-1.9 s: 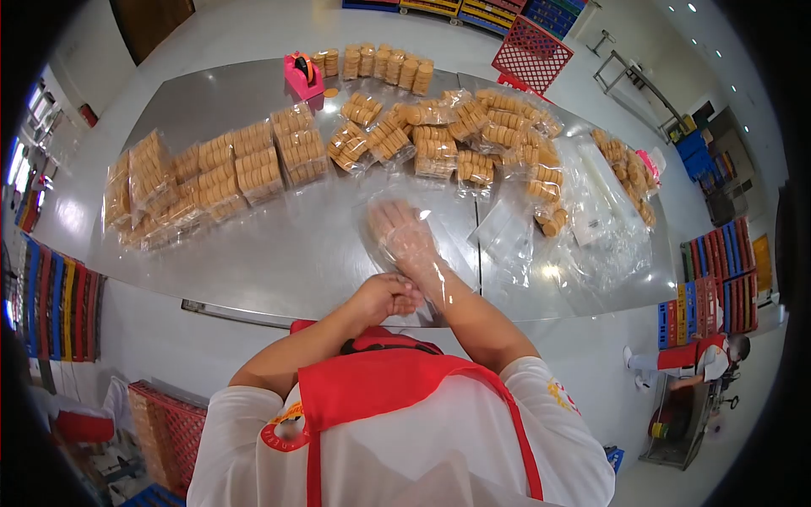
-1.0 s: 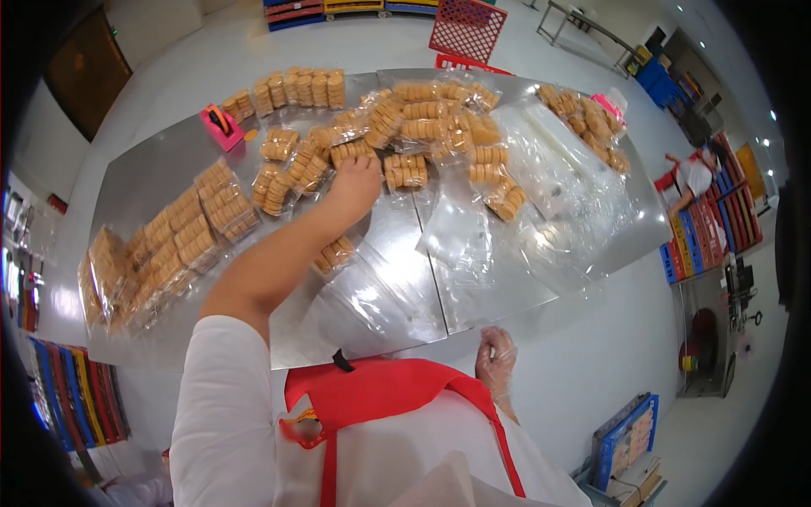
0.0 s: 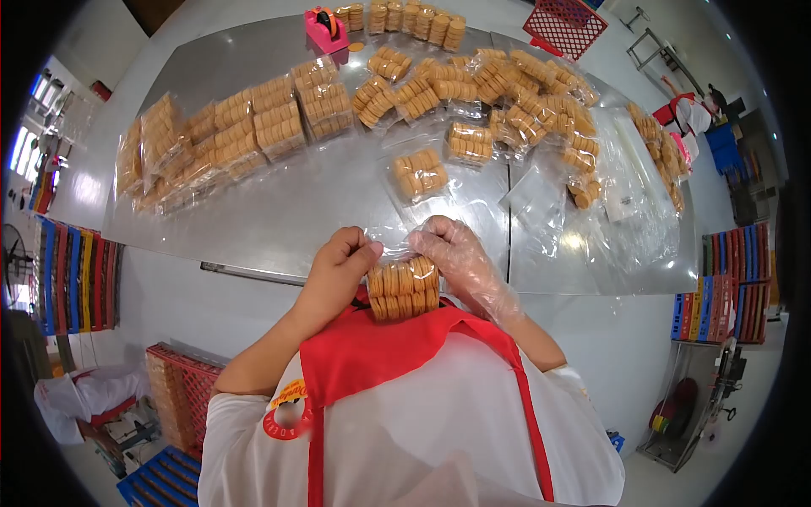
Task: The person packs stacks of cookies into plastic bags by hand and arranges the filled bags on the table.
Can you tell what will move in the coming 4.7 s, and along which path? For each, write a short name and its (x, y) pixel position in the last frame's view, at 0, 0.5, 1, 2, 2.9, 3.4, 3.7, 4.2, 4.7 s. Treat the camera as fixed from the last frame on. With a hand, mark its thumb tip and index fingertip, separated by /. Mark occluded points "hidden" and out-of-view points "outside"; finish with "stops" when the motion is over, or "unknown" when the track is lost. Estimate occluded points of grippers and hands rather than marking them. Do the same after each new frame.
wrapped pack of cookies: (404, 288) (392, 304) (396, 297) (569, 293) (532, 313) (478, 316) (466, 288) (365, 269) (361, 272)
left hand: (376, 247)/(369, 260) (360, 274)/(373, 269) (394, 322)/(369, 284) (535, 284)/(529, 258) (526, 312)/(537, 271) (464, 279)/(462, 275) (446, 268)/(428, 264) (343, 262)/(331, 262) (339, 262)/(330, 246)
right hand: (414, 239)/(416, 247) (408, 262)/(396, 266) (425, 285)/(410, 287) (587, 299)/(582, 258) (579, 303)/(569, 267) (510, 288)/(494, 282) (494, 273)/(486, 255) (382, 248)/(382, 236) (382, 240)/(384, 237)

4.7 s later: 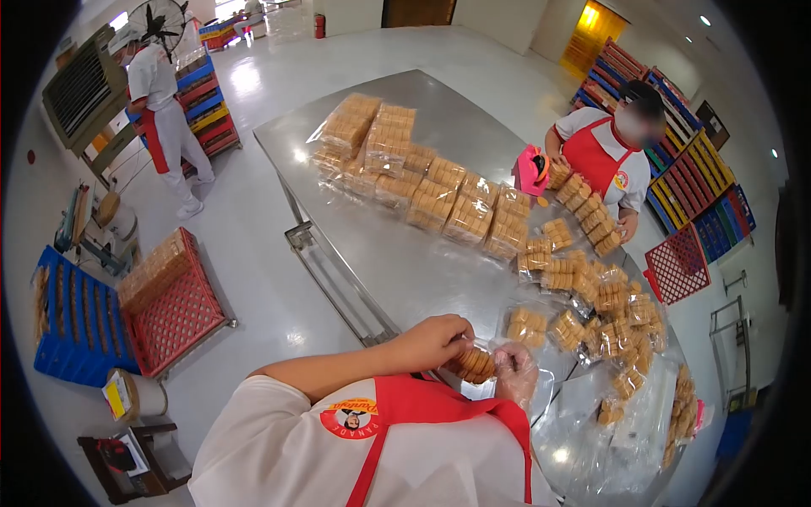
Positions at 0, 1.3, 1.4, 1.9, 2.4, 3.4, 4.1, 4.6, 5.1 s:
large clear plastic bag: (513, 345) (513, 345) (513, 345) (513, 345) (513, 345) (517, 365) (516, 373) (517, 374) (527, 368)
wrapped pack of cookies: (471, 364) (486, 400) (489, 403) (501, 415) (543, 412) (566, 456) (534, 387) (542, 353) (540, 337)
left hand: (469, 347)/(470, 333) (486, 359)/(485, 365) (486, 365)/(493, 371) (497, 409)/(490, 396) (536, 400)/(518, 402) (533, 407)/(548, 402) (526, 427)/(543, 419) (531, 436)/(546, 424) (532, 439)/(544, 431)
right hand: (495, 354)/(497, 353) (509, 378)/(510, 370) (512, 387)/(511, 375) (511, 418)/(503, 404) (575, 436)/(557, 400) (562, 466)/(583, 448) (540, 400)/(542, 395) (550, 370)/(541, 370) (546, 356)/(541, 357)

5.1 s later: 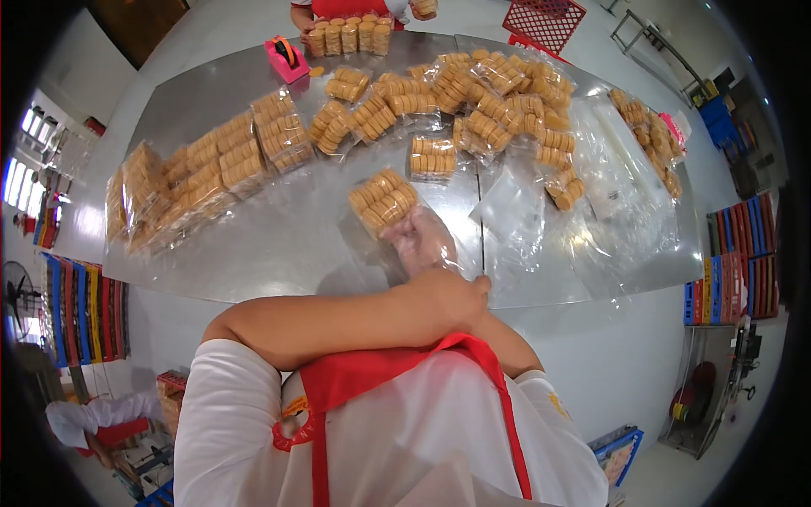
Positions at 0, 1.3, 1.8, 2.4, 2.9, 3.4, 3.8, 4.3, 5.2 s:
large clear plastic bag: (408, 237) (377, 220) stops
wrapped pack of cookies: (384, 202) (348, 175) stops
wrapped pack of cookies: (432, 156) (432, 156) (445, 152) (383, 291) (329, 303) (316, 318) (292, 314) (281, 324) (279, 332)
left hand: (464, 317)/(474, 294) (403, 180)/(392, 144) (455, 174)/(441, 140) (334, 293)/(357, 242) (301, 281)/(291, 272) (295, 283)/(300, 279) (273, 287)/(277, 281) (271, 291)/(271, 289) (261, 303)/(259, 302)
right hand: (414, 211)/(408, 216) (405, 283)/(408, 280) (531, 324)/(526, 323) (403, 265)/(391, 253) (344, 271)/(333, 271) (324, 286)/(324, 282) (299, 293)/(300, 281) (283, 296)/(286, 297) (285, 309)/(290, 309)

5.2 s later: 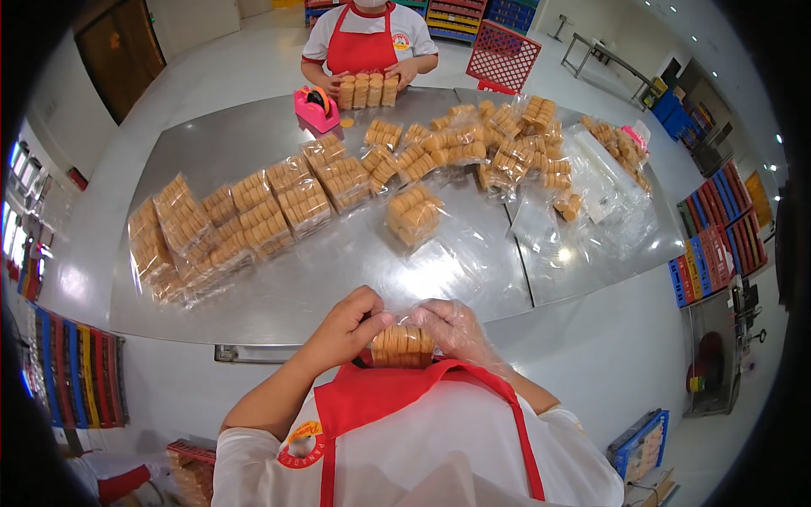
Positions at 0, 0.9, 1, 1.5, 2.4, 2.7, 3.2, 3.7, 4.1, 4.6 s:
large clear plastic bag: (437, 243) (437, 243) (437, 243) (437, 243) (438, 245) (436, 243) (470, 251) (469, 251) (488, 267) (488, 250)
wrapped pack of cookies: (402, 345) (413, 344) (414, 344) (476, 296) (562, 276) (564, 252) (578, 239) (539, 269) (505, 263) (517, 248)
left hand: (387, 317)/(380, 319) (411, 353)/(400, 326) (416, 364)/(397, 328) (461, 288)/(469, 299) (485, 294)/(484, 290) (475, 288)/(478, 277) (518, 242)/(533, 212) (530, 284)/(531, 259) (545, 310)/(558, 279) (538, 295)/(544, 276)
right hand: (417, 315)/(410, 320) (429, 340)/(417, 327) (427, 340)/(417, 325) (513, 300)/(481, 251) (572, 283)/(555, 254) (570, 261)/(552, 229) (570, 252)/(576, 217) (526, 269)/(513, 256) (505, 282)/(499, 264) (509, 256)/(512, 232)

